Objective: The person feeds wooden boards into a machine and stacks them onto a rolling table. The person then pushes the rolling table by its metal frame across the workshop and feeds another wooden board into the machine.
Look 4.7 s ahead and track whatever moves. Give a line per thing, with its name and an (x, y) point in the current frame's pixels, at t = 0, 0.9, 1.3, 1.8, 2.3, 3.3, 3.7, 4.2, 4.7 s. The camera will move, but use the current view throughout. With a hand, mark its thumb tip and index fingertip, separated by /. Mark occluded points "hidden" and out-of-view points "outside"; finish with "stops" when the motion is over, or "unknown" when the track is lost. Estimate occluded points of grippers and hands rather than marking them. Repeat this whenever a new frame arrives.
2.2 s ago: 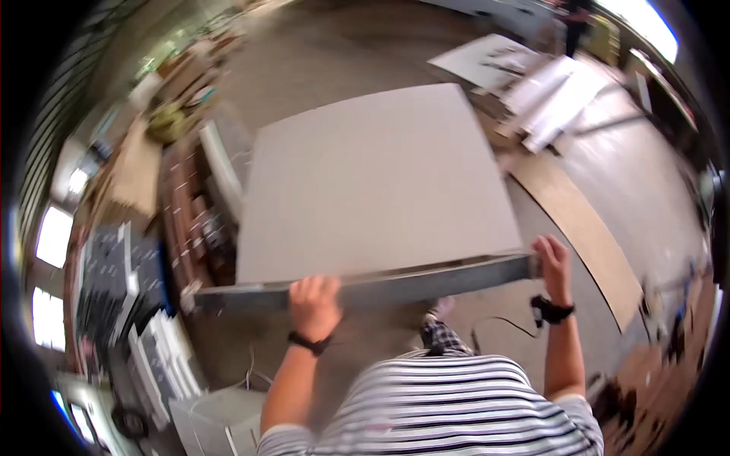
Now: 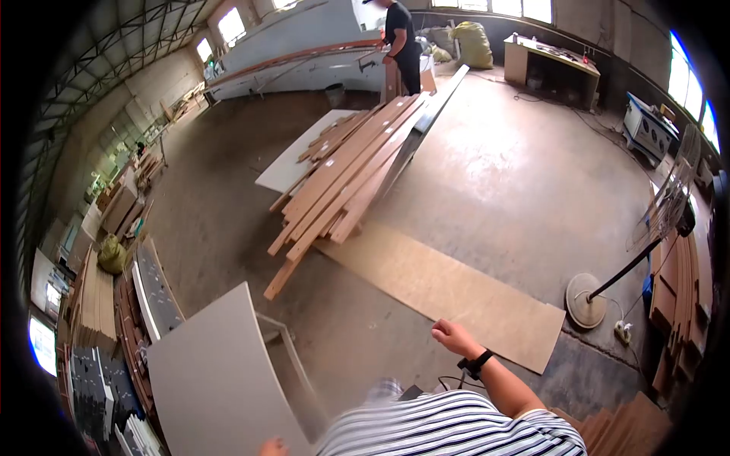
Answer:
white rolling table stacked with wooden boards: (342, 160) (342, 160) (342, 160) (412, 84) (401, 71) (412, 74) (415, 75) (421, 72) (425, 71)
left hand: (287, 449)/(282, 440) (433, 152)/(431, 146) unknown
right hand: (433, 332)/(434, 331) (532, 274)/(534, 281) unknown

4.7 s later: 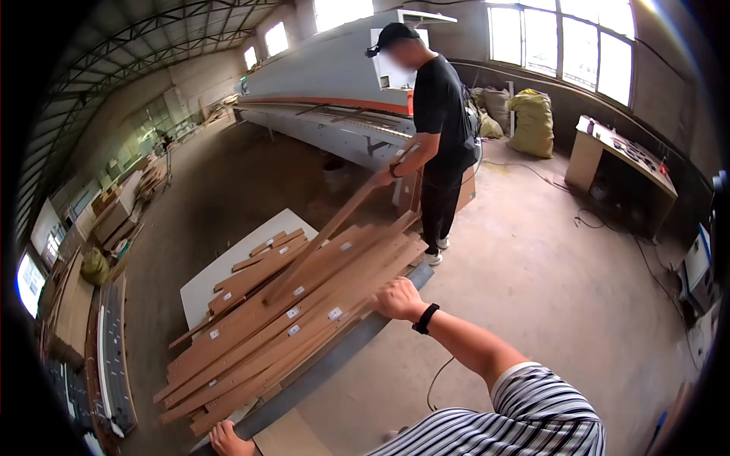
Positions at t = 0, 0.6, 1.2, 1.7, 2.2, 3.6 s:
white rolling table stacked with wooden boards: (285, 302) (298, 293) (317, 289) (319, 286) (317, 284) (311, 254)
left hand: (241, 428)/(235, 427) (249, 425)/(246, 421) (260, 426)/(253, 422) (258, 426)/(251, 423) (257, 423)/(250, 420) (233, 394)/(242, 412)
right hand: (375, 298)/(387, 301) (376, 287)/(392, 294) (380, 288)/(397, 295) (380, 287)/(397, 295) (394, 270)/(405, 275) (389, 259)/(405, 261)

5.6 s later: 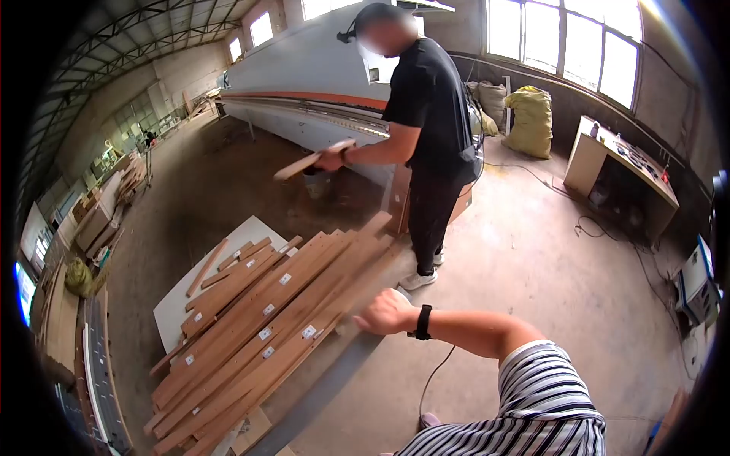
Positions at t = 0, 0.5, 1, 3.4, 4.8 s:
white rolling table stacked with wooden boards: (260, 317) (259, 313) (225, 337) (267, 336) (202, 416)
left hand: (205, 455)/outside (204, 454)/outside (200, 452)/outside (209, 454)/(212, 453) outside
right hand: (356, 318)/(379, 319) (359, 312)/(382, 314) (352, 312)/(366, 314) (445, 425)/(469, 425) (347, 334)/(352, 327)

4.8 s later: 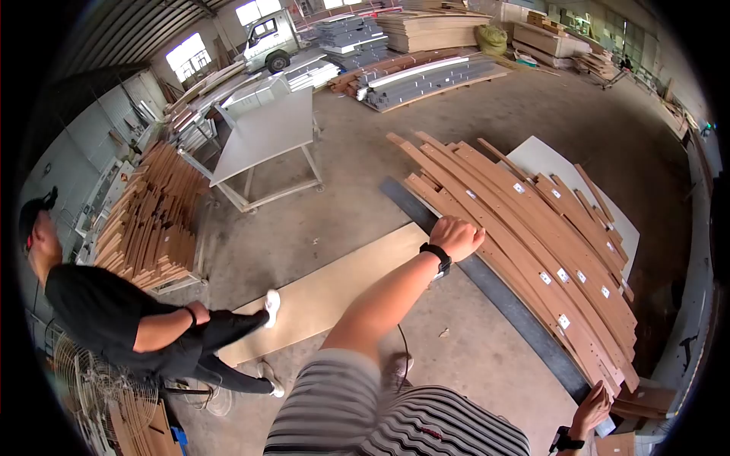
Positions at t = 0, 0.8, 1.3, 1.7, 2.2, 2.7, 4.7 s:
white rolling table stacked with wooden boards: (536, 234) (550, 235) (534, 235) (529, 233) (540, 224) (556, 226) (535, 161)
left hand: (482, 231)/(465, 241) (487, 227)/(465, 238) (490, 223)/(470, 234) (489, 223)/(471, 233) (491, 218)/(473, 227) (485, 211)/(470, 217) (444, 89)/(441, 93)
right hand: (602, 384)/(601, 385) (603, 382)/(598, 389) (601, 381)/(607, 377) (603, 381)/(609, 378) (607, 364)/(606, 370) (601, 360)/(598, 371) (657, 237)/(664, 239)

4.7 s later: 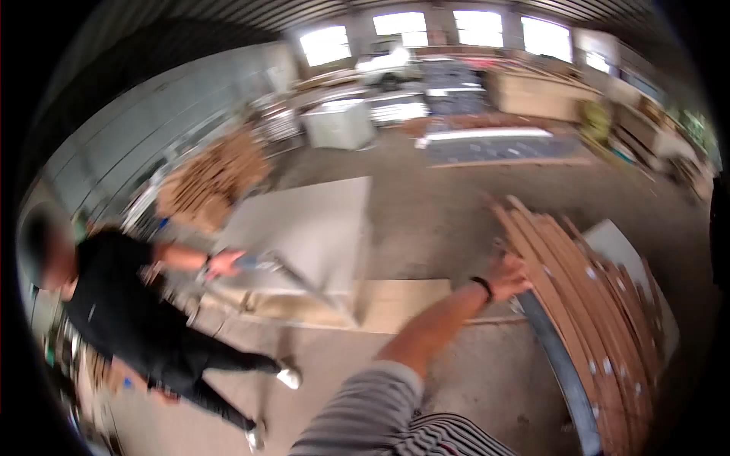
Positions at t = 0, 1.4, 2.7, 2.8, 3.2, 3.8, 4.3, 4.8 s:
white rolling table stacked with wooden boards: (587, 313) (621, 237) (618, 285) stops
left hand: (530, 281)/(527, 275) (519, 322)/(537, 312) (493, 233)/(501, 237) (500, 233)/(507, 237) (509, 233)/(517, 241) (514, 231)/(520, 236) (467, 179)/(470, 183) (484, 180)/(482, 184)
right hand: (614, 452)/(620, 452) (617, 322)/(612, 328) (510, 270)/(509, 274) (510, 272)/(509, 277) (500, 262)/(502, 265) (517, 263)/(514, 266) (494, 209)/(494, 215) (520, 210)/(522, 215)

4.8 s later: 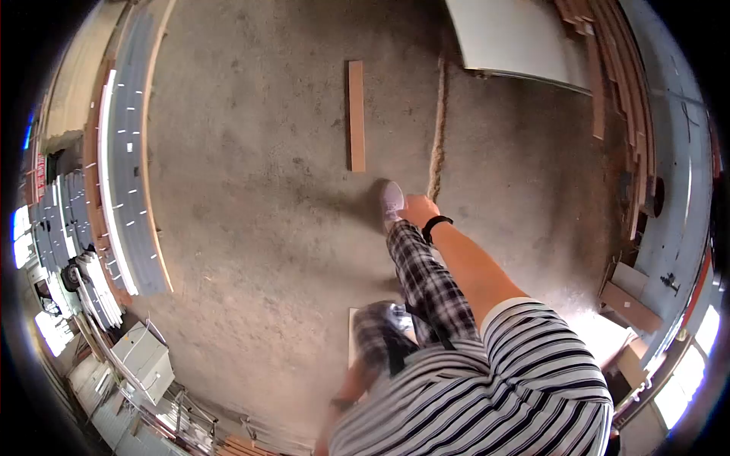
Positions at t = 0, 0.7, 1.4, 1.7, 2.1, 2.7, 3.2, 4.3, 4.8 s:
short narrow wooden board: (357, 116) (373, 119) (366, 119) (348, 119) (357, 16) outside outside outside outside
left hand: (378, 372)/(366, 353) (313, 294)/(302, 285) (302, 282)/(298, 274) (313, 267)/(312, 258) (222, 205)/(227, 196) (171, 87)/(171, 91) outside unknown
right hand: (399, 216)/(408, 211) (352, 166)/(358, 162) (352, 170)/(369, 163) (346, 132)/(350, 139) (375, 57)/(374, 62) outside outside unknown

